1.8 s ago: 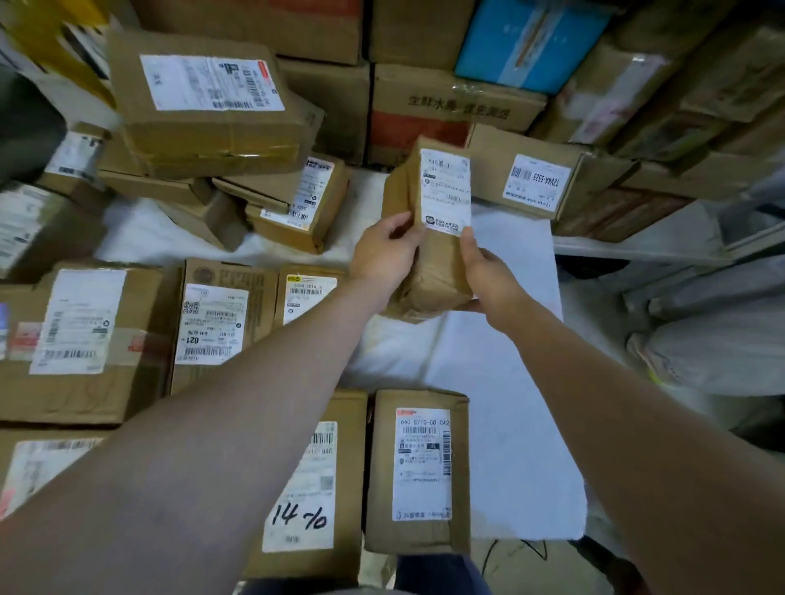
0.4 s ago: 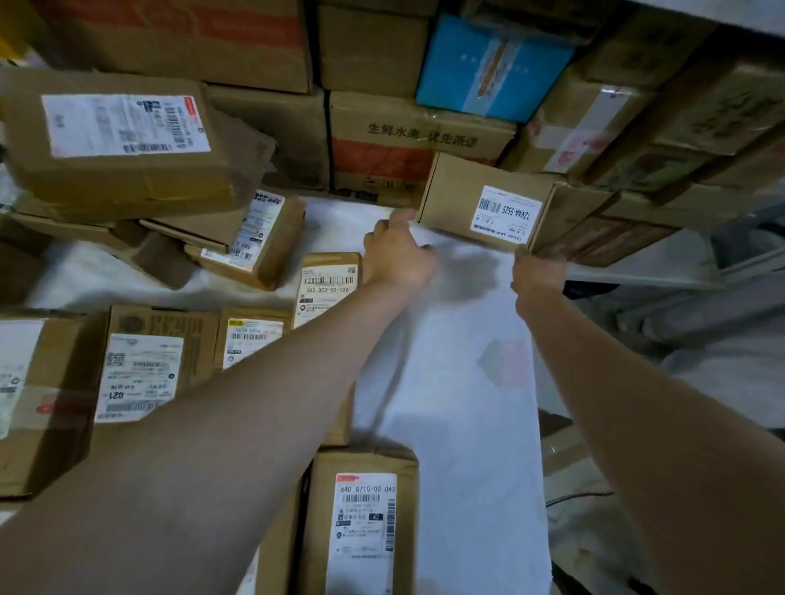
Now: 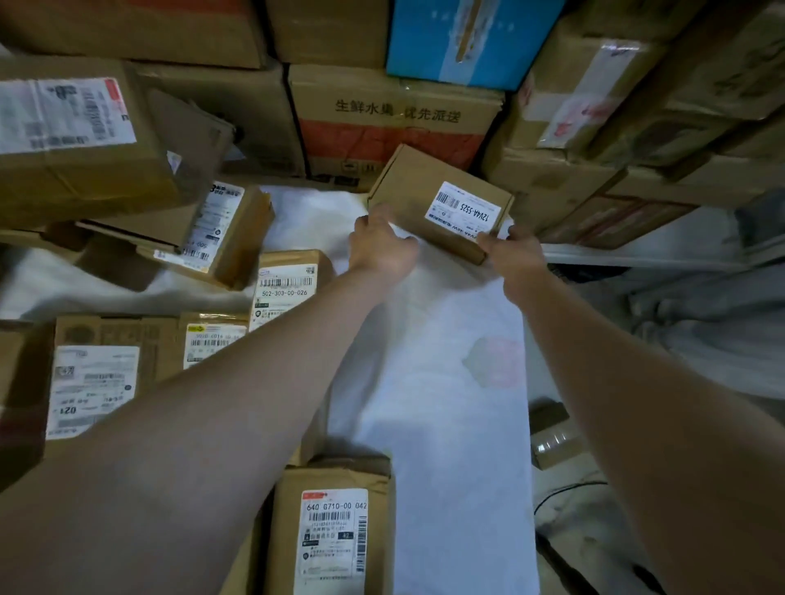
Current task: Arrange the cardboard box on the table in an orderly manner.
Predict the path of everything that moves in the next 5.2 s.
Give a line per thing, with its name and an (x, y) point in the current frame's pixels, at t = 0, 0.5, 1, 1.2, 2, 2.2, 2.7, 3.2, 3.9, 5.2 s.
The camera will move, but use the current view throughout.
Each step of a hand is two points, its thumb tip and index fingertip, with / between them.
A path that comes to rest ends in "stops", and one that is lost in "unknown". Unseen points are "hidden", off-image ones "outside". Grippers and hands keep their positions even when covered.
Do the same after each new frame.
tall narrow cardboard box: (290, 313) (290, 313) (290, 313) (290, 313) (290, 313) (290, 313) (290, 313) (290, 313) (276, 335) (274, 330)
flat cardboard box labeled 12V4A: (439, 204) (409, 216) (418, 258) (424, 288) (414, 313) (413, 306) (408, 311) (406, 331) (382, 364) (383, 364)
cardboard box with yellow tape: (71, 141) (71, 141) (71, 141) (71, 141) (71, 141) (71, 141) (71, 141) (71, 141) (71, 141) (195, 88)
white tablecloth: (429, 380) (429, 380) (429, 380) (429, 380) (429, 380) (453, 431) (442, 442) (457, 441) (464, 428) (464, 428)
left hand: (408, 236)/(385, 203) (416, 236)/(384, 208) (420, 265)/(391, 242) (439, 305)/(397, 281) (403, 316)/(364, 287) (392, 304)/(359, 271) (391, 316)/(364, 273) (387, 332)/(357, 292) (368, 300)/(346, 246) (52, 122)/(28, 126)
right hand: (474, 226)/(493, 232) (470, 230)/(505, 224) (444, 266)/(449, 278) (443, 314)/(445, 324) (441, 299)/(441, 310) (484, 250)/(496, 255) (455, 274)/(454, 300) (458, 263)/(465, 272) (410, 329)/(412, 357) (209, 119)/(252, 131)

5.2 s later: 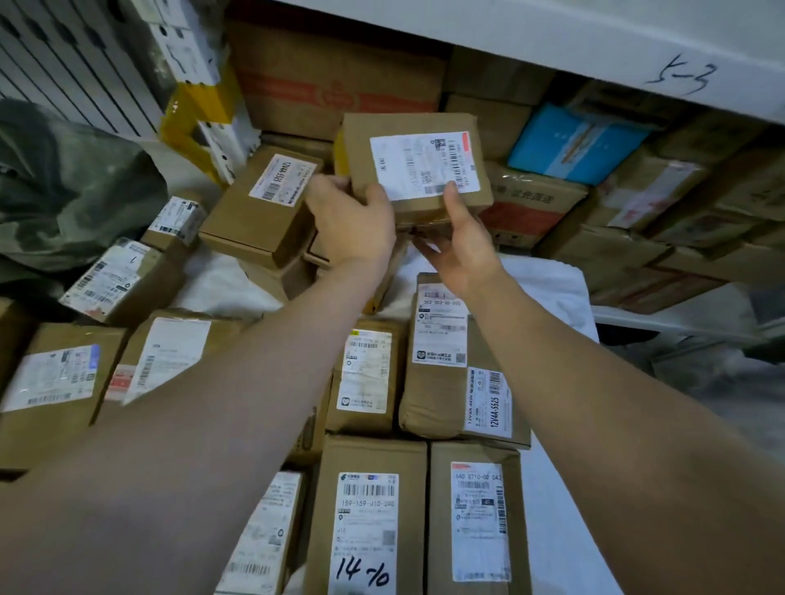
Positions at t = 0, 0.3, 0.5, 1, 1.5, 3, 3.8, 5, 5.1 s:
cardboard box with yellow tape: (415, 168) (563, 200) (586, 262) (568, 282) stops
thin cardboard box with small label: (319, 245) (319, 245) (319, 245) (319, 245) (319, 245) (475, 260) (479, 257) (494, 260) (494, 260)
small cardboard box with large label: (360, 265) (360, 265) (360, 265) (360, 265) (360, 265) (360, 265) (360, 265) (367, 250) (367, 254)
left hand: (368, 183)/(350, 184) (534, 251)/(489, 202) (526, 273)/(517, 232) (561, 295)/(554, 290) (413, 234)/(380, 237) (432, 250)/(425, 243) (449, 235)/(454, 226) (374, 236)/(347, 215) (374, 248)/(337, 226)
right hand: (441, 189)/(441, 197) (568, 215)/(545, 218) (599, 267)/(592, 271) (595, 283)/(589, 280) (498, 239)/(492, 232) (521, 263)/(546, 242) (501, 260)/(516, 256) (460, 238)/(455, 240) (425, 232)/(421, 234)

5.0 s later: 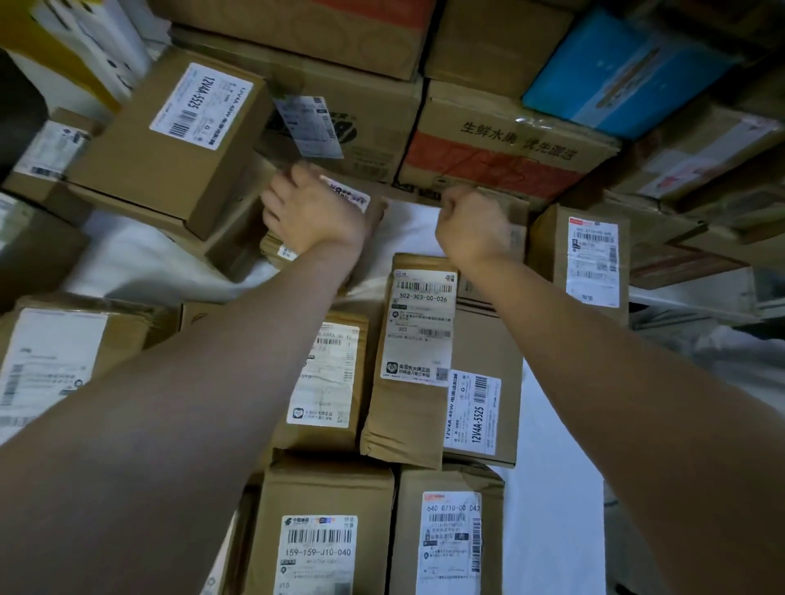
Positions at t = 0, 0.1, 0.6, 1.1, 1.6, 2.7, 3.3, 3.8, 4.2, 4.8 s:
small cardboard box with large label: (331, 215) (332, 220) (394, 166) (448, 187) (437, 200) (436, 208) stops
flat cardboard box labeled 12V4A: (174, 141) (174, 141) (174, 141) (174, 141) (174, 141) (285, 130) (347, 206) (347, 227) stops
chunky taped cardboard box: (239, 233) (239, 233) (239, 233) (239, 233) (239, 233) (239, 233) (239, 233) (233, 193) (226, 174) (203, 200)
left hand: (339, 199)/(302, 165) (340, 215)/(289, 181) (354, 173)/(336, 135) (421, 175)/(403, 107) (411, 212)/(402, 175) (196, 131)/(171, 133) (294, 238)/(280, 238) (241, 199)/(185, 146) (209, 168)/(173, 162) (167, 182)/(180, 205)
right hand: (454, 207)/(448, 207) (409, 195)/(404, 196) (436, 141)/(449, 149) (479, 187)/(481, 201) (455, 230)/(461, 246) (306, 131)/(327, 162) (363, 246)/(380, 206) (329, 246)/(347, 234) (284, 154)/(305, 170) (248, 194)/(257, 203)

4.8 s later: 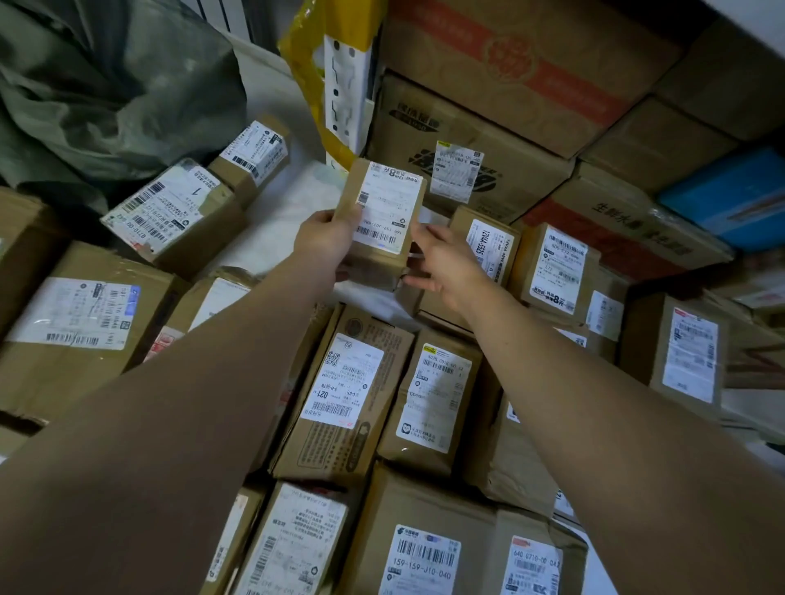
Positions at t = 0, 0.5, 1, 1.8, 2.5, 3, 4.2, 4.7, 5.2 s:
chunky taped cardboard box: (380, 221) (398, 244) (384, 231) stops
medium cardboard box with clear tape: hidden hidden hidden (585, 545) (585, 545) (591, 547) outside outside outside
left hand: (358, 200)/(349, 218) (392, 239)/(358, 208) (606, 406)/(570, 417) outside (600, 584)/(586, 555) (591, 568)/(571, 528) outside outside outside/(698, 540)
right hand: (413, 223)/(411, 231) (444, 256)/(435, 276) (616, 427)/(587, 425) outside outside (599, 572)/(575, 562) outside outside outside

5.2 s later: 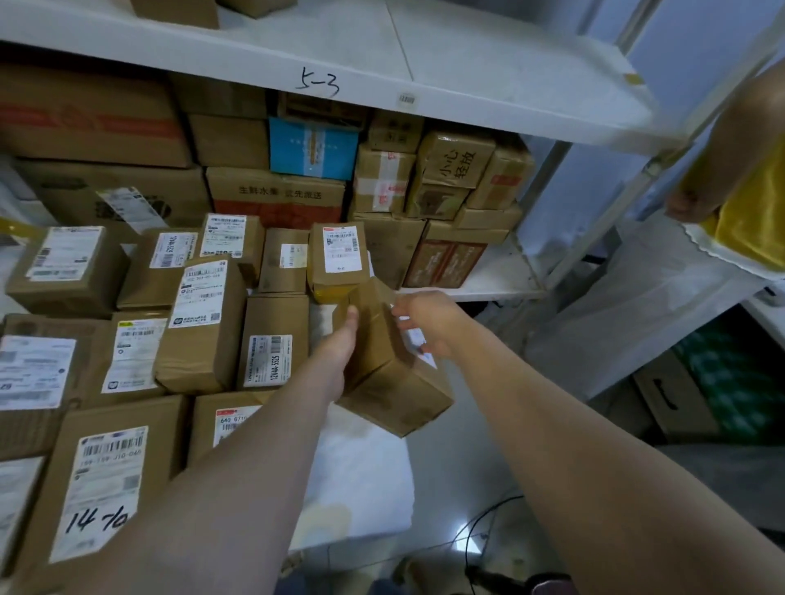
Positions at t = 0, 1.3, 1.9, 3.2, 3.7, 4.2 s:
medium cardboard box with clear tape: (390, 358) (355, 343) stops
left hand: (359, 295)/(352, 343) (332, 393)/(328, 361) (349, 465)/(339, 435) outside outside outside
right hand: (400, 306)/(393, 308) (374, 375)/(367, 368) (374, 434)/(371, 416) outside outside outside

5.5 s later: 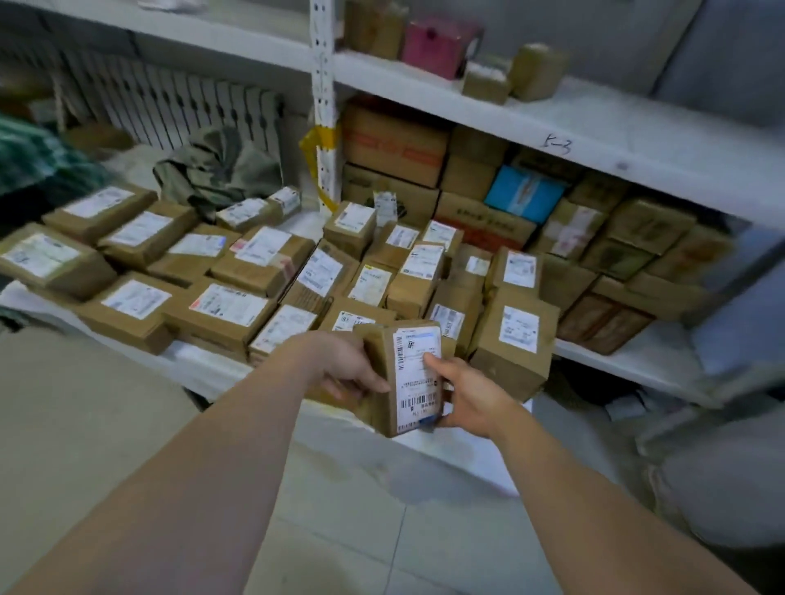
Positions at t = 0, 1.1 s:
small cardboard box with blue-edged label: (402, 377) (502, 359)
left hand: (389, 388)/(382, 373) (464, 399)/(461, 394)
right hand: (422, 360)/(419, 364) (496, 412)/(500, 407)

